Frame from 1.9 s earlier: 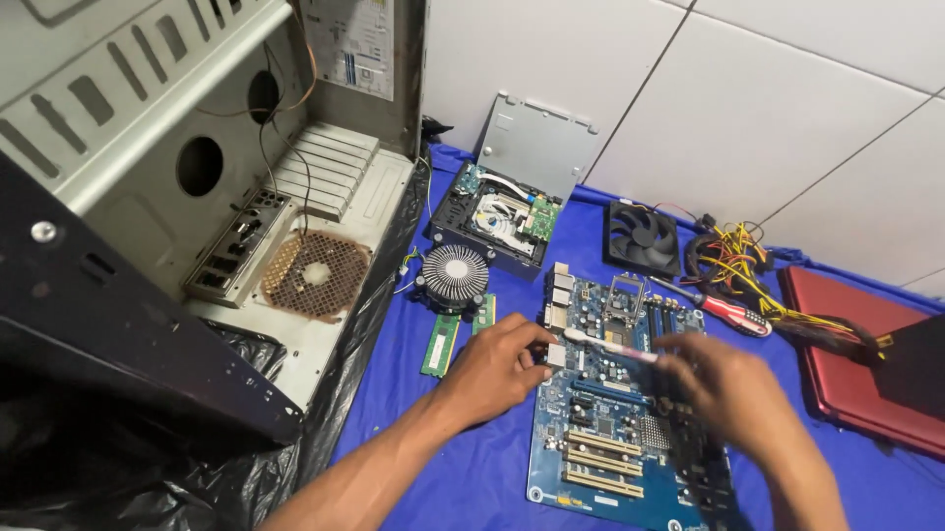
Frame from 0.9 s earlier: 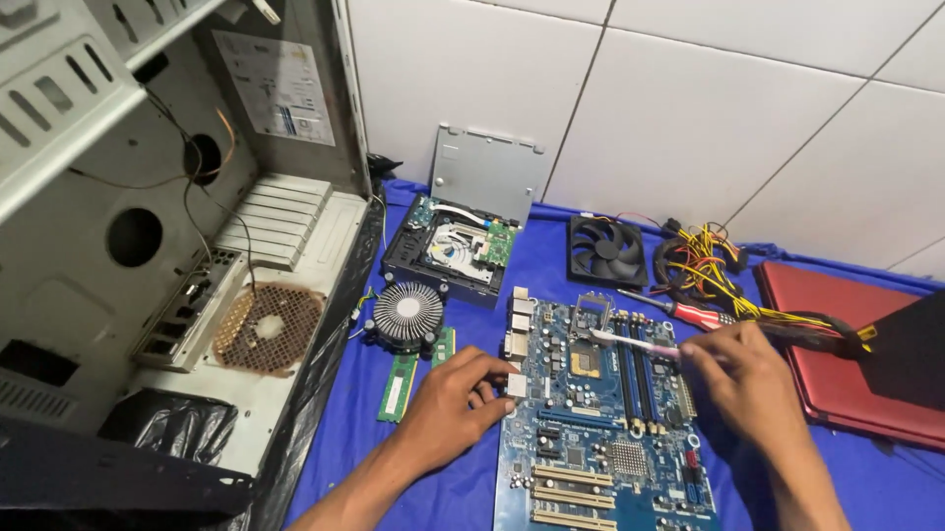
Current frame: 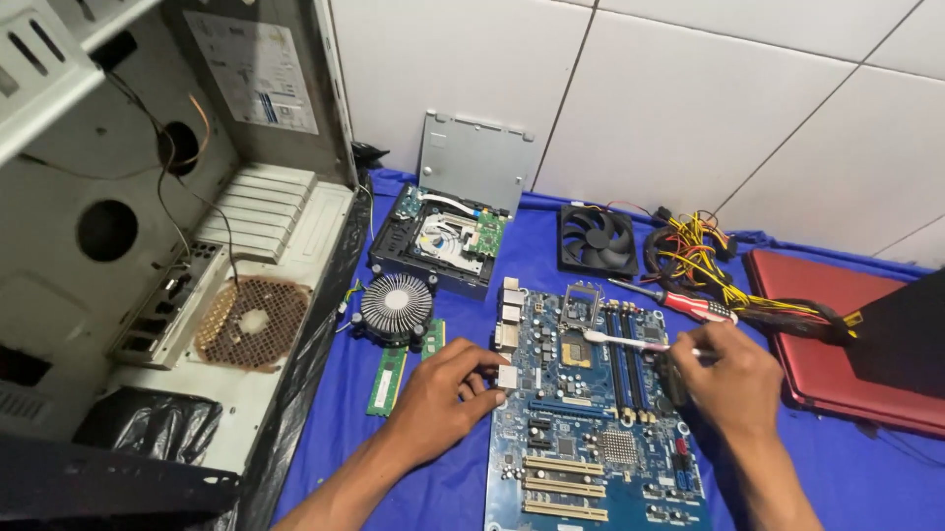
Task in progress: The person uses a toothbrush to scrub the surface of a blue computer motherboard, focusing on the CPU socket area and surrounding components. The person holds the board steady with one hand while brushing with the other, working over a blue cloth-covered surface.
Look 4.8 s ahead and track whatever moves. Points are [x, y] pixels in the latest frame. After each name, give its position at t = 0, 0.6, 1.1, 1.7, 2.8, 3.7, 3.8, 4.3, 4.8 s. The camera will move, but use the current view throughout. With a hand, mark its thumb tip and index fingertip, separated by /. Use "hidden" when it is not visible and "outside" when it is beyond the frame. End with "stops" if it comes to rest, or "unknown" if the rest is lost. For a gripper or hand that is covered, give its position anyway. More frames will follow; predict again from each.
white and pink toothbrush: [647, 345] [630, 347] [637, 359] [633, 356] [633, 356] [605, 352] [608, 351] [593, 349] [581, 352]
right hand: [683, 342]/[686, 350] [649, 353]/[661, 350] [663, 344]/[682, 363] [653, 340]/[680, 366] [655, 355]/[662, 359] [635, 356]/[641, 355] [635, 356]/[640, 353] [619, 354]/[624, 351] [604, 379]/[604, 374]

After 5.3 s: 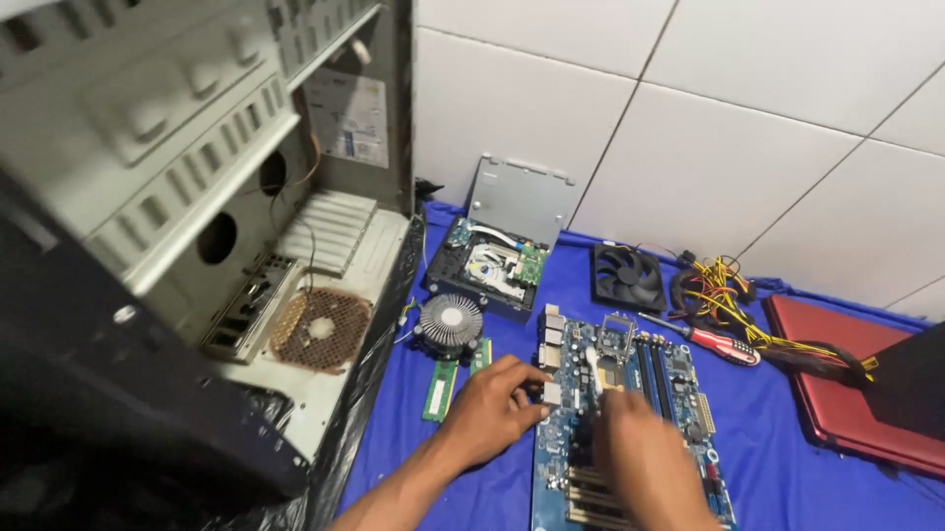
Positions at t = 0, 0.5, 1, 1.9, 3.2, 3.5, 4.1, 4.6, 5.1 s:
white and pink toothbrush: [598, 385] [615, 350] [624, 437] [661, 392] [669, 402] [671, 390] [672, 402] [671, 383] [660, 385]
right hand: [604, 424]/[607, 421] [642, 364]/[629, 353] [684, 503]/[650, 456] [689, 402]/[677, 391] [697, 404]/[684, 398] [700, 401]/[686, 395] [699, 410]/[684, 405] [700, 399]/[689, 390] [689, 397]/[676, 387]

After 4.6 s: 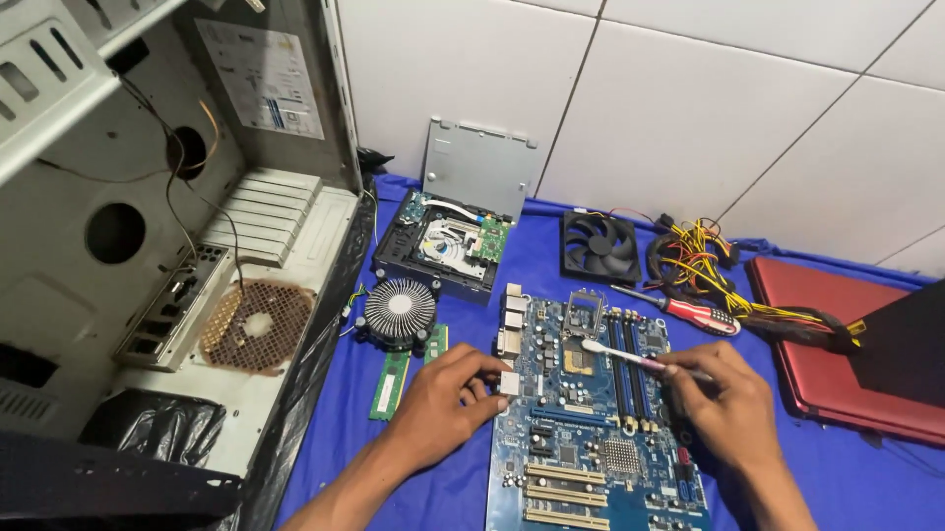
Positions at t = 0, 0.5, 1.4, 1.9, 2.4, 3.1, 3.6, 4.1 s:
white and pink toothbrush: [641, 360] [628, 363] [637, 360] [652, 370] [638, 382] [638, 376] [636, 359] [620, 390]
right hand: [671, 376]/[659, 367] [658, 375]/[645, 365] [667, 374]/[664, 373] [678, 381]/[677, 378] [649, 385]/[664, 384] [651, 381]/[668, 385] [650, 369]/[669, 373] [640, 399]/[669, 404]

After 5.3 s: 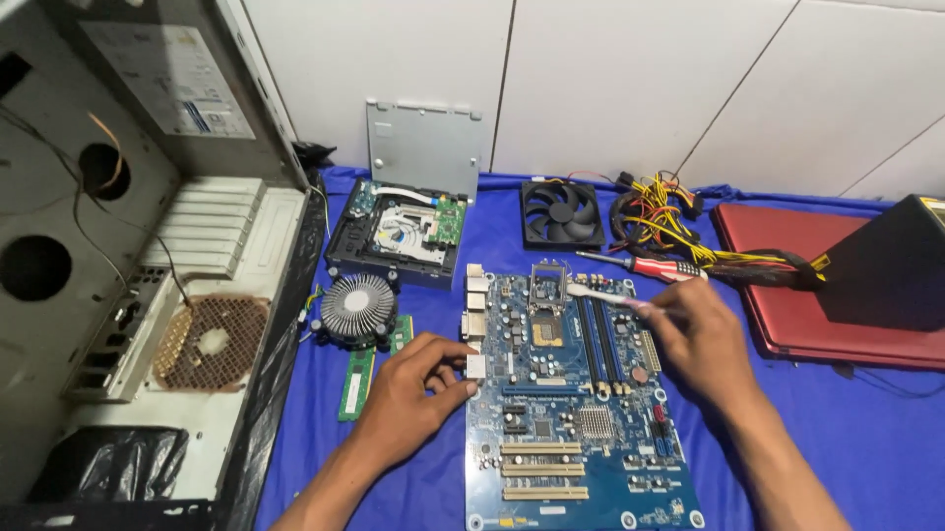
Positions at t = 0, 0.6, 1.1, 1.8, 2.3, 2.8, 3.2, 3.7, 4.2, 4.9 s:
white and pink toothbrush: [626, 301] [630, 299] [626, 283] [646, 290] [647, 347] [659, 388] [671, 400] [691, 387] [675, 364] [646, 310]
right hand: [645, 308]/[660, 311] [660, 306]/[667, 301] [650, 297]/[658, 295] [672, 305]/[677, 300] [680, 356]/[680, 359] [697, 402]/[696, 407] [713, 413]/[712, 412] [725, 406]/[724, 401] [706, 377]/[709, 373] [677, 309]/[675, 309]

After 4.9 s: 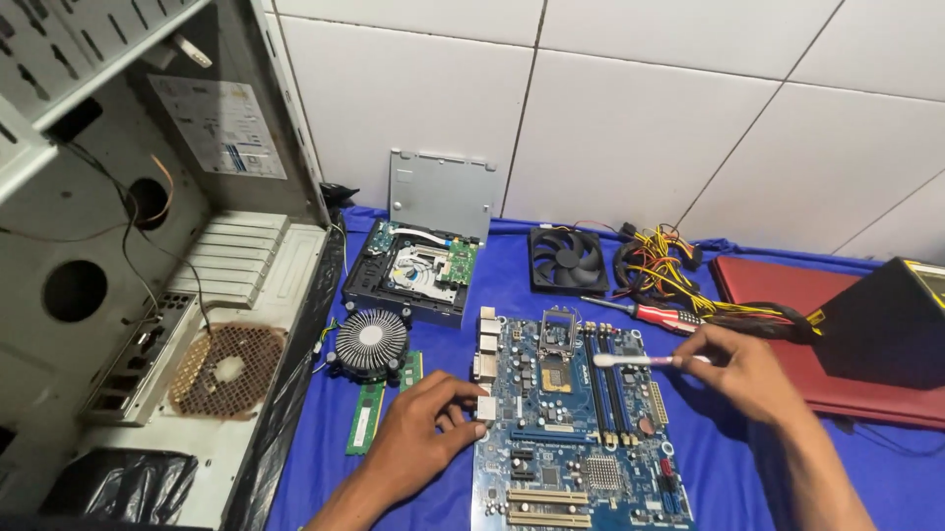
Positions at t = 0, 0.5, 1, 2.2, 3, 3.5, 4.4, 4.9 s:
white and pink toothbrush: [653, 360] [655, 390] [652, 424] [598, 396] [614, 377] [608, 379] [601, 384] [599, 410]
right hand: [683, 361]/[681, 361] [681, 392]/[685, 399] [693, 425]/[693, 434] [634, 396]/[637, 395] [642, 385]/[646, 384] [643, 386]/[642, 385] [621, 395]/[645, 397] [617, 420]/[649, 426]

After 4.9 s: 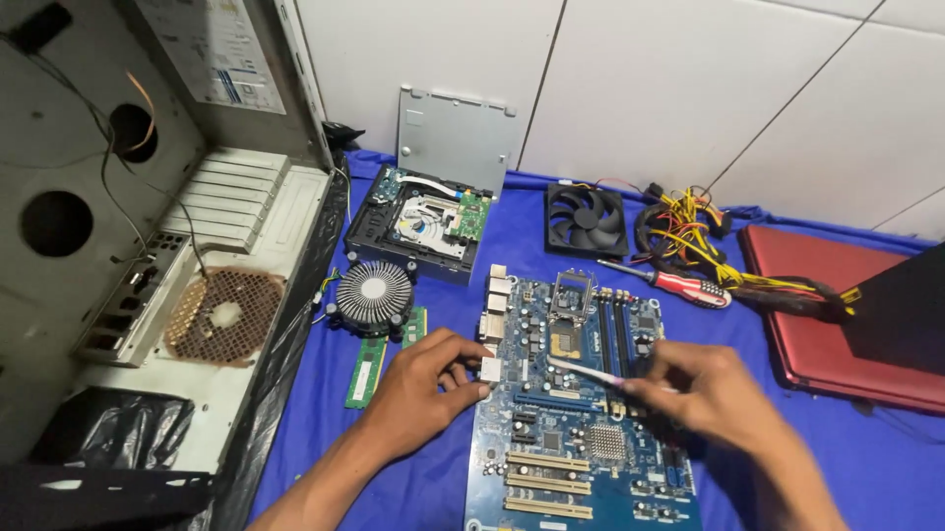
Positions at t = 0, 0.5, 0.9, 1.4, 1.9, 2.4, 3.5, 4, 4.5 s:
white and pink toothbrush: [607, 378] [623, 378] [619, 380] [608, 374] [633, 386] [614, 385] [566, 382] [566, 377] [575, 379]
right hand: [625, 388]/[658, 397] [637, 386]/[668, 395] [634, 392]/[666, 399] [634, 375]/[636, 367] [658, 383]/[664, 381] [638, 378]/[653, 384] [594, 384]/[615, 383] [598, 381]/[617, 383] [617, 378]/[630, 381]

